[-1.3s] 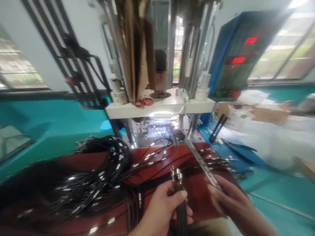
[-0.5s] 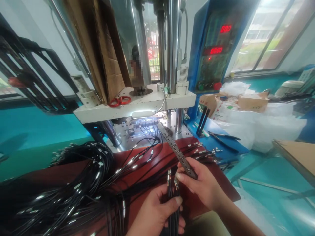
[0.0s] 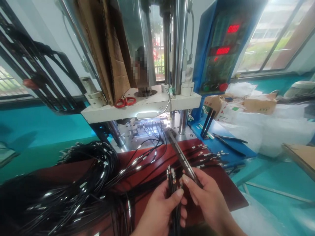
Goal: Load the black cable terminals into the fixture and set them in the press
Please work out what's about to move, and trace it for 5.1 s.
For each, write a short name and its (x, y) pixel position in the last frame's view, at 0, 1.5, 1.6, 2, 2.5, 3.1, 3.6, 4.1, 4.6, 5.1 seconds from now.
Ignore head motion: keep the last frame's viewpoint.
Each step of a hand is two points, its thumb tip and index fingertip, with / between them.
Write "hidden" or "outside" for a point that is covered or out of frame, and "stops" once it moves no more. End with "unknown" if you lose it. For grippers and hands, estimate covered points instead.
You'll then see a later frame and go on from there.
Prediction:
metal fixture bar: hidden (175, 161) (174, 162) (185, 168) (184, 167) (182, 167) (180, 167) (186, 169) (184, 170) (181, 171)
bunch of black cables with terminals: (174, 197) (173, 190) (173, 190) (167, 196) (169, 195) (169, 193) (169, 195) (165, 199) (171, 199) (171, 197)
left hand: (184, 188)/(181, 188) (190, 187)/(187, 198) (190, 188)/(187, 198) (174, 179)/(174, 177) (178, 179)/(178, 178) (183, 180)/(182, 189) (184, 181)/(182, 191) (174, 178)/(174, 176) (175, 178)/(176, 179) (184, 182)/(181, 187)

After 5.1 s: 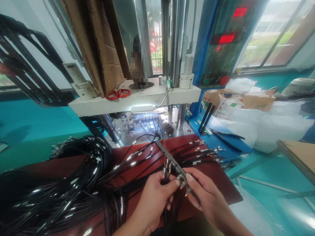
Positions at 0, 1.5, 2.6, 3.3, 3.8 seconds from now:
metal fixture bar: (177, 168) (179, 167) (183, 171) (178, 173) (184, 172)
bunch of black cables with terminals: (166, 193) (169, 201) (172, 196) (173, 204) (175, 202)
left hand: (179, 179)/(177, 183) (177, 175)/(176, 182) (167, 169)/(170, 176) (173, 176)/(172, 183) (159, 169)/(163, 169)
right hand: (187, 175)/(180, 173) (189, 177)/(185, 172) (194, 179)/(188, 174) (189, 183)/(182, 176) (200, 180)/(191, 176)

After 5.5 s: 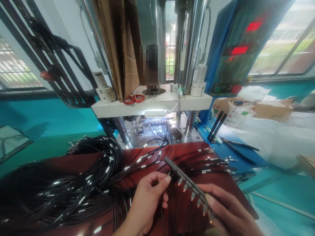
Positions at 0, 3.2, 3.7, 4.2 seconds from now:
metal fixture bar: (156, 123) hidden (154, 126) (149, 149)
bunch of black cables with terminals: (147, 156) (153, 151) (67, 181) (80, 150)
left hand: (170, 176)/(169, 182) (157, 138)/(158, 138) (38, 156)/(46, 155) (72, 139)/(67, 149)
right hand: (208, 194)/(198, 188) (164, 111)/(165, 113) (166, 125)/(167, 131) (165, 147)/(168, 150)

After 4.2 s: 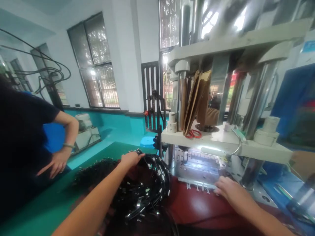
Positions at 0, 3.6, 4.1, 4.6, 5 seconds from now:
bunch of black cables with terminals: hidden (215, 186) (214, 188) (213, 185) (211, 193)
metal fixture bar: (198, 184) (207, 186) stops
right hand: (216, 190)/(219, 196) (219, 155)/(219, 156) unknown

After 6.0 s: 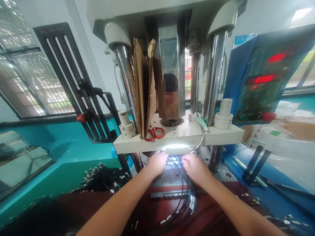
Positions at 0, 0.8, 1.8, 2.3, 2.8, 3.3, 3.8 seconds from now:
left hand: (167, 158)/(171, 156) (178, 156)/(176, 154) (181, 154)/(180, 155) unknown
right hand: (185, 159)/(182, 160) (188, 157)/(185, 157) (188, 156)/(185, 153) (189, 155)/(186, 153) (190, 154)/(186, 154) (180, 153)/(180, 155) (177, 154)/(176, 153)

